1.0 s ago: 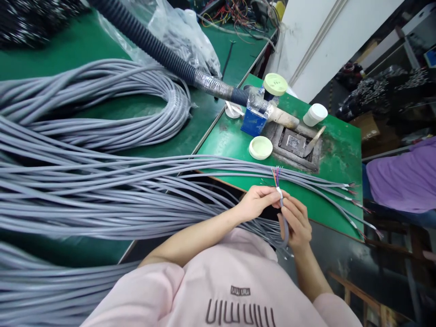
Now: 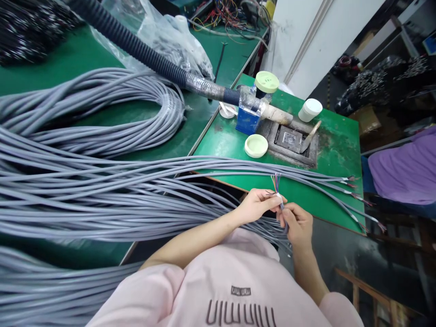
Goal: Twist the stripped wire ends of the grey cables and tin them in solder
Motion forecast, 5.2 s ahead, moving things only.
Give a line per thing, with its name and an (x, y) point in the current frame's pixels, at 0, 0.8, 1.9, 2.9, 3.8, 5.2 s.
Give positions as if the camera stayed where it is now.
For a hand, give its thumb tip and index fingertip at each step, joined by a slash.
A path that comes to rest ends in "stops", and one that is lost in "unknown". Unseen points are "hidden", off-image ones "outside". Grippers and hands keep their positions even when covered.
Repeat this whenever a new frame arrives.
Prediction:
grey cable with stripped end: hidden hidden hidden (316, 189) (301, 200) (281, 212)
left hand: (285, 200)/(284, 206) (285, 203)/(280, 210) (280, 202)/(269, 210) (271, 186)/(271, 177) (286, 205)/(284, 204) (287, 201)/(284, 203)
right hand: (283, 209)/(280, 217) (284, 210)/(282, 221) (280, 216)/(275, 223) (325, 200)/(327, 192) (334, 178)/(332, 176) (278, 224)/(274, 224)

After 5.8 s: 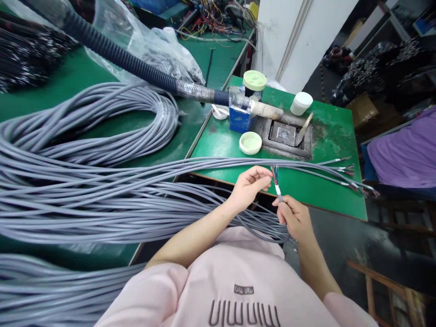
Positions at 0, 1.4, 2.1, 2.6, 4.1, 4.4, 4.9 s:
grey cable with stripped end: (281, 199) (276, 195) (293, 222) (291, 217) (314, 172) stops
left hand: (272, 178)/(271, 176) (276, 175)/(273, 174) (285, 197)/(287, 198) (275, 176)/(270, 178) (261, 175)/(262, 175) stops
right hand: (280, 204)/(274, 207) (276, 200)/(273, 204) (287, 189)/(281, 191) (278, 178)/(276, 177) (288, 126)/(292, 132) (296, 131)/(297, 134) (293, 131)/(295, 133)

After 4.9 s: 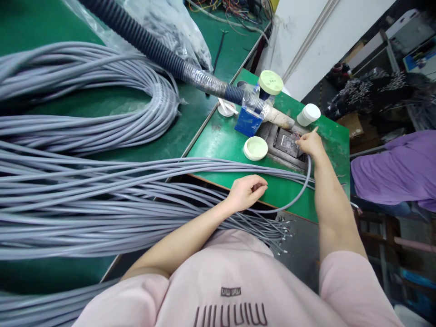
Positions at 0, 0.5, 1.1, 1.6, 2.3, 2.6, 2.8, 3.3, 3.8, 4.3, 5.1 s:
grey cable with stripped end: (307, 182) (307, 182) (309, 184) (286, 215) (286, 210) (281, 219) (283, 227) (276, 217) (276, 215) (271, 212) (274, 204)
left hand: (265, 187)/(266, 187) (265, 188)/(266, 188) (265, 188)/(266, 188) (278, 190)/(276, 183) (288, 198)/(288, 203) (290, 206)/(286, 214) (292, 216)/(289, 223) (285, 206)/(278, 210) (283, 205)/(277, 210) (272, 195)/(275, 200) (272, 180)/(276, 185)
right hand: (298, 143)/(299, 144) (298, 142)/(299, 144) (300, 144)/(302, 150) (280, 183)/(277, 188) (288, 200)/(288, 178) (297, 202)/(292, 189) (290, 198)/(284, 200) (296, 197)/(293, 204) (291, 193)/(286, 201) (288, 196)/(285, 196) (276, 205)/(266, 201)

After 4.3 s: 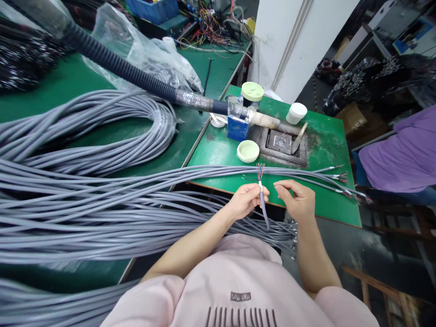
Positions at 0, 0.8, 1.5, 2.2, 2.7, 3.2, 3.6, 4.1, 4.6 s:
grey cable with stripped end: (263, 204) (264, 197) (299, 152) (281, 151) (310, 141) (310, 144) (307, 144) (280, 198) (279, 210)
left hand: (260, 187)/(267, 194) (258, 173)/(265, 179) (259, 187)/(260, 184) (259, 186)/(259, 184) (256, 183)/(259, 183) (255, 182)/(259, 182) (255, 182)/(259, 182) (263, 181)/(273, 181) (278, 202)/(281, 206)
right hand: (277, 187)/(274, 187) (268, 198)/(255, 194) (269, 128)/(265, 132) (253, 127)/(253, 130) (285, 117)/(283, 121) (298, 121)/(297, 125) (295, 122)/(295, 126) (274, 201)/(272, 193) (279, 216)/(276, 218)

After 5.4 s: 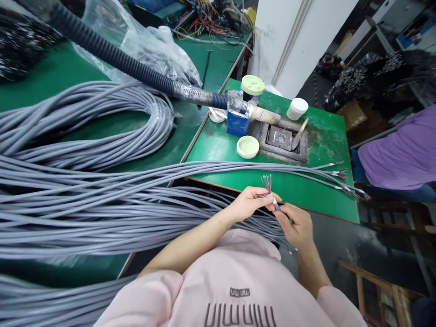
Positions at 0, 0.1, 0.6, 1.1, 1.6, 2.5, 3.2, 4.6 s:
grey cable with stripped end: hidden hidden hidden hidden hidden (278, 207) (282, 215) (275, 213)
left hand: (275, 197)/(279, 201) (275, 197)/(279, 201) (274, 191)/(265, 201) (268, 175)/(268, 166) (270, 169)/(271, 168) (283, 194)/(278, 198) (282, 205)/(281, 206) (270, 182)/(272, 178)
right hand: (276, 213)/(275, 218) (276, 213)/(275, 219) (273, 214)/(272, 221) (315, 246)/(313, 250) (273, 201)/(263, 194) (275, 212)/(271, 214) (281, 211)/(268, 221) (268, 197)/(261, 204)

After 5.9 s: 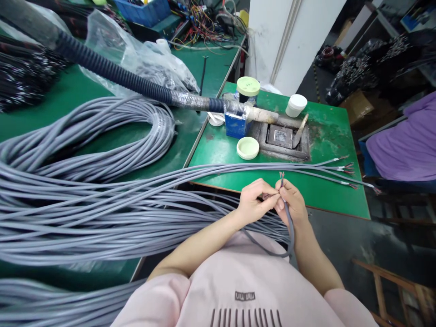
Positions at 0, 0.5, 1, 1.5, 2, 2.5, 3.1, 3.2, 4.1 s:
grey cable with stripped end: (289, 216) (291, 220) (287, 188) (286, 170) (295, 164) (307, 164) (306, 164) (308, 162) (287, 167)
left hand: (281, 196)/(277, 197) (272, 182)/(266, 184) (244, 164)/(243, 168) (256, 176)/(255, 178) stops
right hand: (280, 188)/(277, 190) (273, 185)/(275, 188) (261, 157)/(265, 160) (252, 142)/(253, 144) (263, 137)/(266, 139) (288, 134)/(290, 136) (287, 134)/(290, 135) (286, 132)/(289, 134) (254, 140)/(256, 142)

